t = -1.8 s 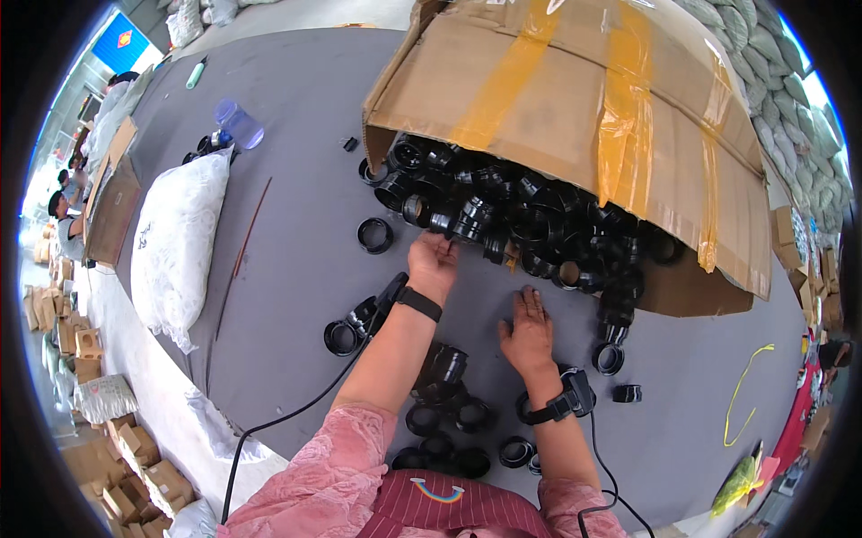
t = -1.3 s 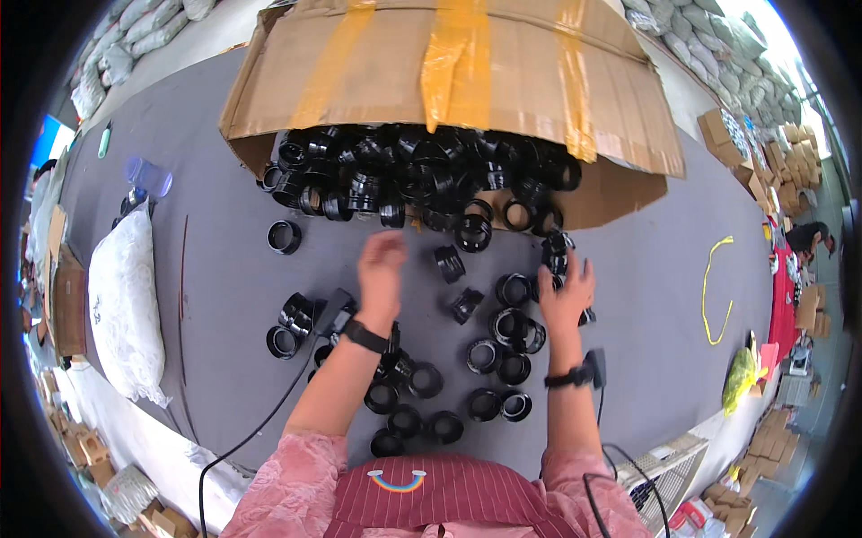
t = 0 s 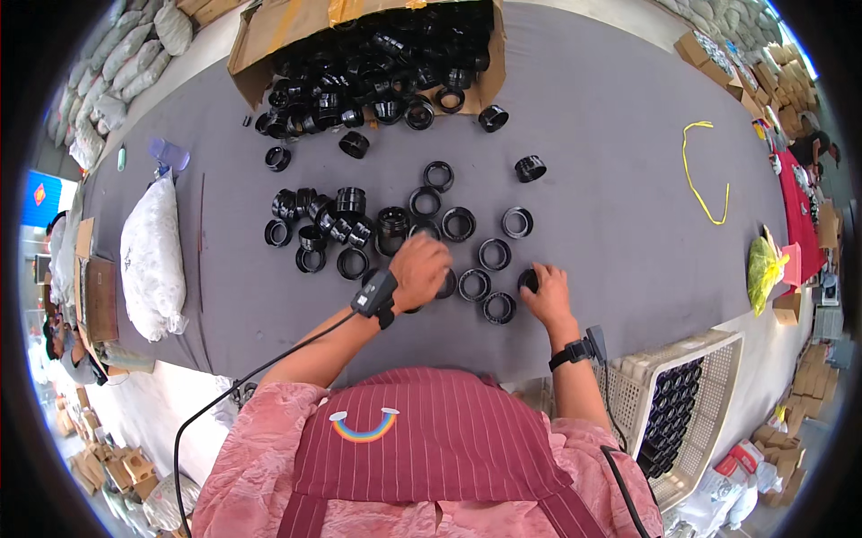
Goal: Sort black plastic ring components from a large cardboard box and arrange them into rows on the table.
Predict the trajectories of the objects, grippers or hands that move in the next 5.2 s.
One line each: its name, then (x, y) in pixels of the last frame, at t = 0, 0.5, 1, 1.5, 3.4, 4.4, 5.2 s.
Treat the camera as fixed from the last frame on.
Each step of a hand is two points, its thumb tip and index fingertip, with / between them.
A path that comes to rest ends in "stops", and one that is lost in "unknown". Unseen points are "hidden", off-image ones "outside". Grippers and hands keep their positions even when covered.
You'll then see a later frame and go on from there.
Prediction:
black plastic ring: (424, 202) (424, 202) (424, 202) (424, 202) (428, 210) (425, 266) hidden
black plastic ring: (474, 284) (474, 284) (477, 282) (487, 305) (485, 287) hidden hidden
black plastic ring: (412, 293) (412, 293) (413, 296) (453, 309) (457, 319) hidden hidden
black plastic ring: (498, 308) (498, 308) (490, 301) (474, 342) hidden hidden hidden
black plastic ring: (531, 281) (536, 288) (510, 281) (512, 310) hidden hidden hidden
black plastic ring: (369, 314) (366, 312) (384, 303) hidden hidden hidden hidden
black plastic ring: (353, 264) (353, 264) (353, 264) (353, 264) (353, 264) (369, 307) hidden
left hand: (443, 271)/(449, 263) (385, 342)/(383, 323) (401, 306)/(392, 283) (463, 340)/(459, 312) (406, 242)/(398, 229) (387, 312)/(361, 294) (361, 241)/(344, 231)
right hand: (527, 286)/(538, 257) (532, 307)/(544, 290) (480, 300)/(495, 269) (494, 322)/(507, 295) (437, 209)/(425, 190) (431, 257)/(415, 252) (432, 250)/(431, 245)

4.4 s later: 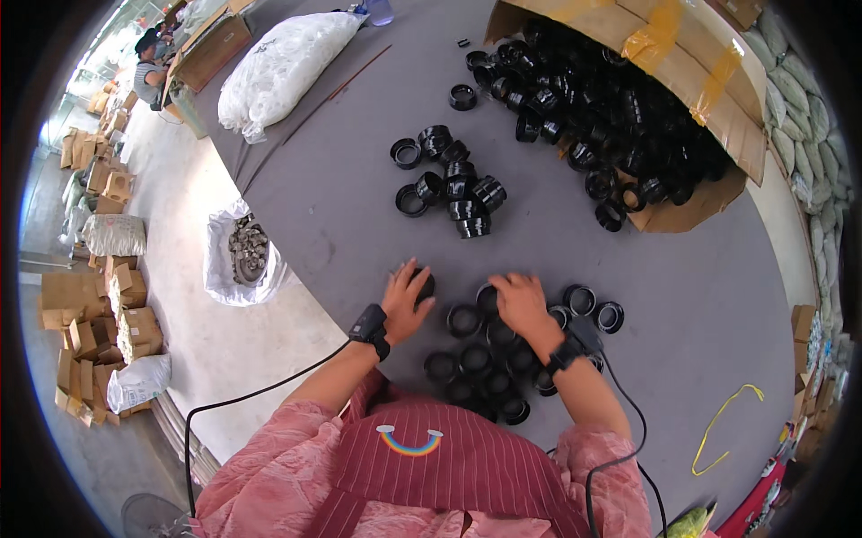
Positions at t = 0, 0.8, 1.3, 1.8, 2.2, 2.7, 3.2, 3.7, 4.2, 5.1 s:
black plastic ring: (473, 226) (470, 215) (467, 252) (459, 291) (517, 278) hidden hidden hidden hidden hidden
black plastic ring: hidden hidden (519, 214) (559, 268) (604, 277) (608, 231) (608, 272) hidden hidden hidden
black plastic ring: hidden hidden hidden hidden (629, 199) (629, 199) (601, 207) (604, 230) (570, 241) (570, 241)
black plastic ring: hidden hidden hidden hidden hidden (632, 202) (630, 202) (615, 256) (612, 276) hidden
black plastic ring: hidden hidden hidden hidden hidden hidden (603, 180) (603, 180) (605, 182) (588, 225)
black plastic ring: hidden hidden hidden hidden hidden hidden hidden (643, 195) (644, 199) (635, 271)
left hand: (429, 300)/(426, 268) (467, 230)/(464, 209) (461, 274)/(458, 262) (449, 308)/(452, 293) (514, 280)/(524, 254) (568, 251)/(581, 233) (565, 230)/(567, 220) (589, 226)/(589, 232) (594, 202)/(601, 188) (588, 243)/(600, 218)
right hand: (502, 296)/(496, 280) (510, 293)/(513, 288) (528, 212)/(534, 199) (571, 262)/(574, 258) (613, 270)/(615, 263) (614, 234)/(620, 225) (619, 222)/(625, 212) (611, 272)/(612, 263) (629, 209)/(638, 202) (642, 268)/(647, 261)

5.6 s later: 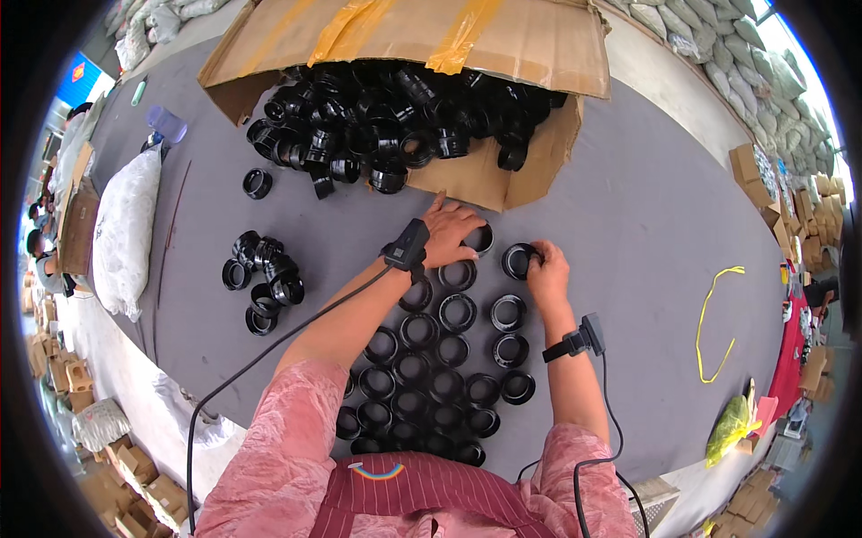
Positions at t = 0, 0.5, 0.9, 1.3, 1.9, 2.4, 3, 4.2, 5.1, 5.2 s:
black plastic ring: (475, 238) (495, 233) (495, 229) (481, 284) (481, 284) (481, 284) (481, 284) hidden hidden hidden
black plastic ring: (521, 261) (532, 266) (532, 248) (526, 265) (516, 294) (518, 297) (520, 298) hidden hidden hidden
black plastic ring: hidden hidden hidden hidden (449, 255) (422, 249) (460, 263) stops
black plastic ring: hidden hidden hidden hidden hidden hidden hidden (415, 448) (463, 482) (468, 483)
black plastic ring: hidden hidden hidden hidden hidden hidden hidden (357, 407) (395, 430) (395, 430)
left hand: (473, 256)/(481, 222) (492, 225)/(496, 213) (481, 208)/(483, 204) (461, 236)/(470, 214) (461, 269)/(469, 248) (412, 253)/(425, 224) (416, 274)/(431, 238) (385, 358)/(397, 327) (423, 394)/(437, 363) (417, 397)/(429, 362)
right hand: (537, 255)/(535, 244) (547, 260)/(546, 250) (547, 240)/(544, 229) (511, 272)/(517, 251) (495, 313)/(514, 270) (495, 312)/(515, 270) (496, 317)/(522, 276) (344, 426)/(339, 405) (389, 465)/(437, 445) (392, 469)/(442, 452)

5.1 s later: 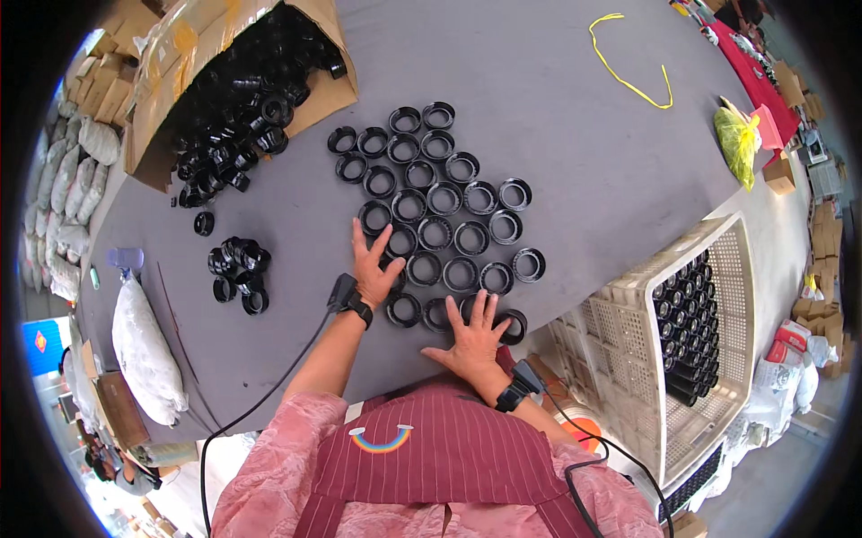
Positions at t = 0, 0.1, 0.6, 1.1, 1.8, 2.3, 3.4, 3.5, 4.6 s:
black plastic ring: (509, 325) (513, 322) (531, 331) (531, 331) (492, 352) (476, 360) hidden hidden (527, 296)
black plastic ring: (404, 309) (404, 309) (394, 303) (385, 297) hidden hidden hidden hidden (421, 283)
black plastic ring: (439, 315) (437, 314) (437, 314) (437, 314) hidden hidden hidden hidden (455, 298)
right hand: (429, 353)/(449, 298) (432, 353)/(457, 300) (545, 314)/(584, 307) (494, 405)/(498, 411) (454, 349)/(475, 335) (432, 371)/(441, 366) (376, 393)/(377, 395) (370, 400)/(372, 400) (455, 323)/(483, 276)

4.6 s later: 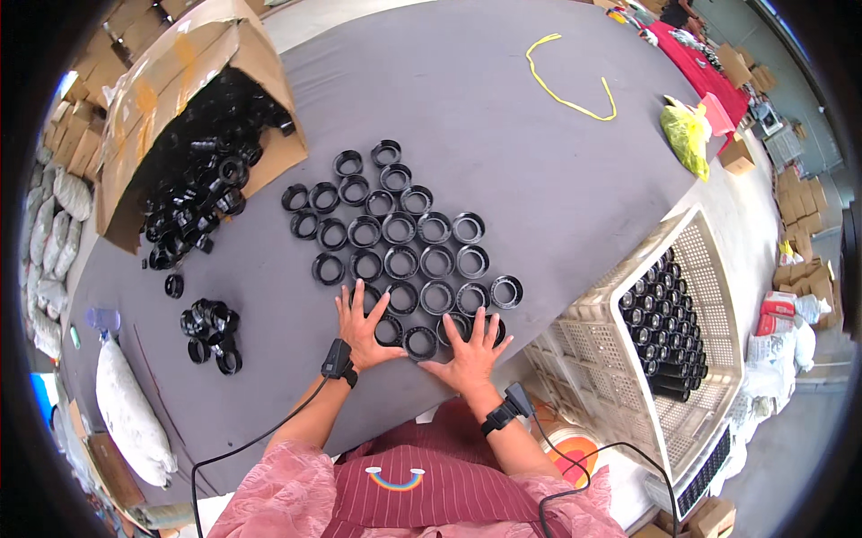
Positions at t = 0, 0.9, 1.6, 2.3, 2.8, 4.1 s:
black plastic ring: (295, 198) (295, 198) (295, 198) (378, 108) (463, 135) (463, 135)
black plastic ring: (506, 291) (614, 225) hidden hidden hidden hidden
black plastic ring: (420, 342) (536, 225) hidden hidden hidden hidden
black plastic ring: hidden (327, 271) (327, 271) (445, 245) stops
black plastic ring: hidden hidden hidden hidden (515, 245) (553, 240)
black plastic ring: hidden hidden (326, 201) (403, 123) (447, 89) (472, 95)
black plastic ring: hidden hidden (347, 163) (438, 132) (483, 106) (488, 103)
left hand: (407, 354)/(389, 295) (521, 254)/(513, 201) (316, 261)/(284, 238) (390, 154)/(378, 133) (465, 124)/(449, 105) (503, 213)/(495, 161)
right hand: (425, 366)/(446, 317) (529, 246)/(561, 221) (365, 294)/(351, 250) (394, 224)/(383, 205) (467, 174)/(460, 158) (568, 249)/(576, 196)

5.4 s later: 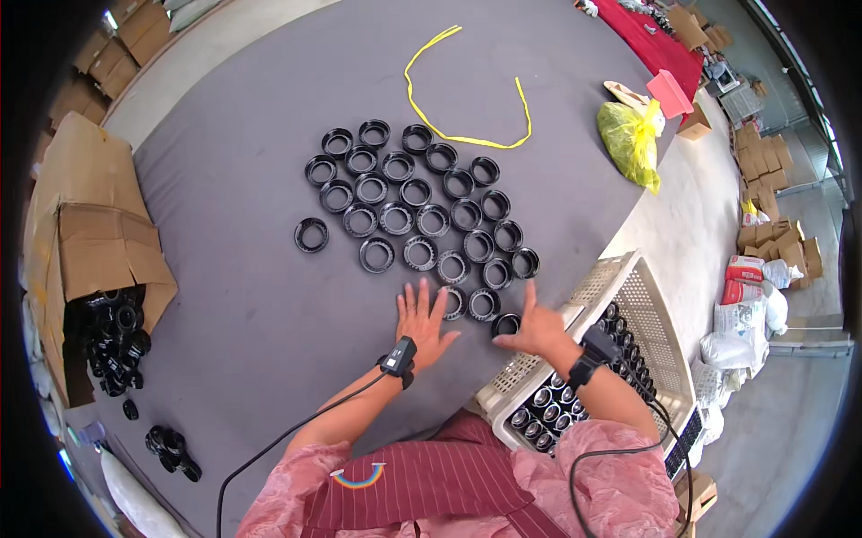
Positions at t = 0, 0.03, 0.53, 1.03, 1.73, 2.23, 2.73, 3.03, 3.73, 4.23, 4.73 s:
black plastic ring: (506, 327) (508, 328) (533, 255) (528, 234) hidden hidden hidden hidden hidden hidden hidden
black plastic ring: (524, 262) (524, 262) (542, 228) (526, 205) hidden hidden hidden hidden hidden hidden hidden
left hand: (454, 333)/(441, 288) (453, 336)/(441, 291) (416, 371)/(409, 334) (414, 373)/(408, 341) (434, 377)/(424, 336) (257, 419)/(239, 404) (91, 332)/(79, 325) (79, 274)/(74, 265) (110, 281)/(102, 269) (147, 325)/(138, 304) (189, 373)/(168, 348)
right hand: (503, 343)/(540, 280) (502, 342)/(539, 282) (524, 264)/(562, 240) (536, 223)/(548, 208) (489, 203)/(490, 187) (278, 364)/(259, 347) (105, 254)/(101, 225) (111, 219)/(109, 193) (131, 236)/(126, 212) (168, 296)/(162, 281) (210, 350)/(186, 338)

